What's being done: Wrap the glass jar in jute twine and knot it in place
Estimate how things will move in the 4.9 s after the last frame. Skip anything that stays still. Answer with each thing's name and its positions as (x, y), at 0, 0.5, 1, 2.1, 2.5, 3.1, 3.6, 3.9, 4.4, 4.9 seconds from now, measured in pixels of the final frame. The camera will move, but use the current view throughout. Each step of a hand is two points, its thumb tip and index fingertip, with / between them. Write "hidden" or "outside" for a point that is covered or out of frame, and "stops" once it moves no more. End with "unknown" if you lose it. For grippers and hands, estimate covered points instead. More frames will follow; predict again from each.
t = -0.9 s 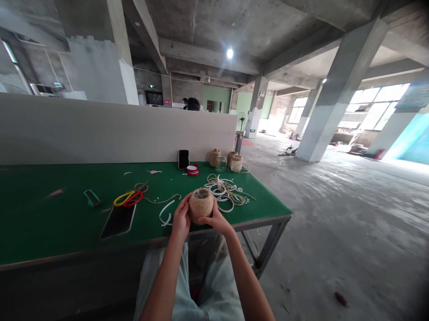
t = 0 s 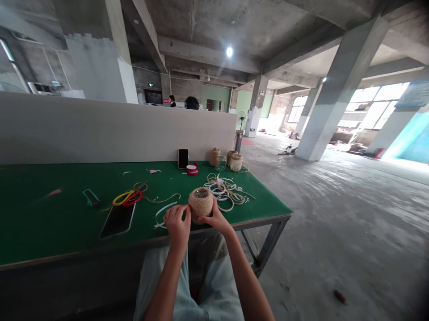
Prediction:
twine-wrapped glass jar: (200, 204) (201, 204) (200, 204) (195, 200) (191, 203) (189, 202) stops
left hand: (189, 208)/(191, 208) (190, 207)/(191, 206) (185, 204)/(187, 203) (187, 197)/(185, 190) (187, 200)/(187, 190) (182, 199)/(186, 189) (182, 199)/(186, 190) (183, 199)/(186, 190) (179, 198)/(185, 191) (176, 199)/(173, 185)
right hand: (199, 220)/(207, 195) (198, 220)/(206, 195) (198, 220)/(207, 194) (186, 215)/(205, 197) (202, 209)/(205, 201) (201, 201)/(199, 203) (199, 200)/(199, 200) (197, 200)/(195, 194) (195, 200)/(195, 191) (195, 214)/(196, 193)

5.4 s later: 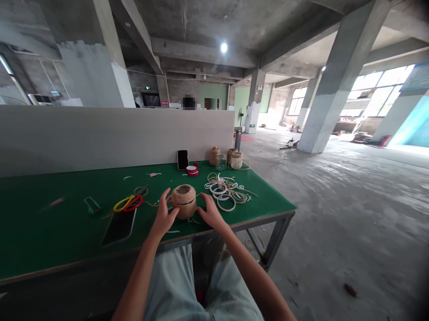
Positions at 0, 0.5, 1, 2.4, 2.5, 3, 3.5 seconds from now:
length of jute twine: hidden hidden (221, 183) (192, 203) stops
left hand: (177, 205)/(170, 189) (163, 214)/(163, 202) (166, 211)/(167, 201) (169, 209)/(169, 211) (170, 209)/(170, 211) stops
right hand: (199, 207)/(200, 193) (222, 187)/(225, 183) (216, 184)/(218, 181) (214, 198)/(215, 200) (215, 200)/(216, 201) (214, 196)/(214, 198) (213, 193)/(214, 195)

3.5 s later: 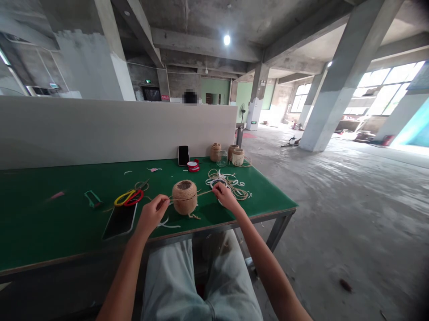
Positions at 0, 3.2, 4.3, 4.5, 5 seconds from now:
length of jute twine: (192, 197) (183, 200) (189, 198) (188, 199) (177, 207)

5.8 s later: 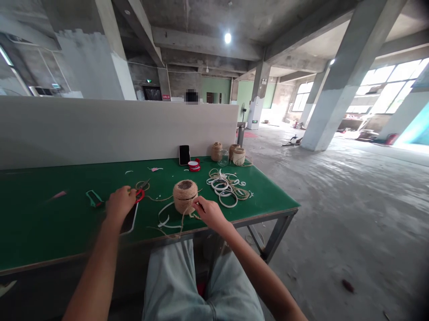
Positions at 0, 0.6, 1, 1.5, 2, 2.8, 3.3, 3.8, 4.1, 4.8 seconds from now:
twine-wrapped glass jar: (186, 196) (186, 196) (186, 196) (186, 196) (186, 196) (188, 196) (190, 191) (190, 185) stops
length of jute twine: (182, 223) (187, 222) (188, 217) (178, 206) (153, 188) (166, 205) (174, 214) stops
left hand: (136, 190)/(134, 190) (166, 206)/(168, 206) (183, 223)/(182, 232) (154, 203)/(156, 208) (146, 183)/(148, 185) (190, 197)/(188, 178) (186, 182)/(182, 172) (185, 175)/(177, 170) (185, 173)/(176, 168) (181, 173)/(186, 164)
right hand: (194, 205)/(192, 206) (198, 211)/(196, 212) (199, 209)/(196, 210) (202, 207)/(200, 214) (207, 204)/(204, 203) (192, 208)/(199, 187) (204, 204)/(210, 191) (197, 197)/(206, 189) (208, 202)/(212, 189) (191, 199)/(206, 176)

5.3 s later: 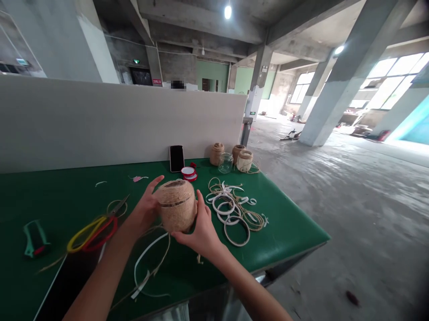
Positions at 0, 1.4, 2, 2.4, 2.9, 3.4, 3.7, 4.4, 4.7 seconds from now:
twine-wrapped glass jar: (176, 206) (181, 191) stops
length of jute twine: hidden hidden (146, 223) (144, 219) (170, 212) (173, 215) (181, 206) (190, 191) (193, 189)
left hand: (164, 197)/(164, 176) (176, 198)/(168, 183) (184, 218)/(190, 215) (181, 217)/(180, 223) (164, 227)/(157, 234) (167, 217)/(165, 224) (178, 215)/(176, 218) (183, 207)/(181, 210) (183, 205)/(179, 209)
right hand: (174, 235)/(200, 190) (210, 191)/(207, 187) (197, 214)/(199, 213) (201, 211)/(200, 213) (200, 199)/(199, 200) (195, 207)/(195, 209) (184, 215)/(183, 219) (193, 196)/(194, 197) (193, 192)/(192, 195)

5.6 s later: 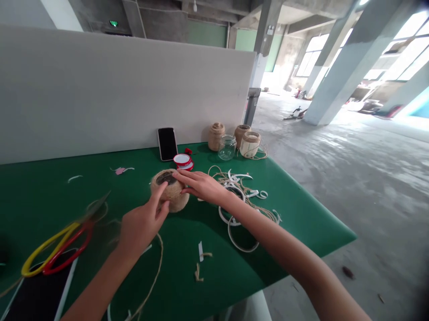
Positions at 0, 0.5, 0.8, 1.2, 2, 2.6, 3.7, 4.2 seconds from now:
length of jute twine: (170, 198) (170, 198) (170, 197) (171, 196) (175, 197) (169, 205) (170, 231) (168, 222)
left hand: (167, 203)/(164, 184) (166, 203)/(166, 186) (165, 202)/(165, 186) (165, 203)/(165, 187) (165, 210)/(170, 193) (160, 217)/(168, 207) unknown
right hand: (182, 191)/(174, 175) (185, 189)/(174, 177) (183, 190)/(173, 178) (187, 187)/(174, 176) (187, 196)/(177, 181) (175, 223)/(173, 212) (197, 198)/(198, 210) (203, 194)/(202, 207)

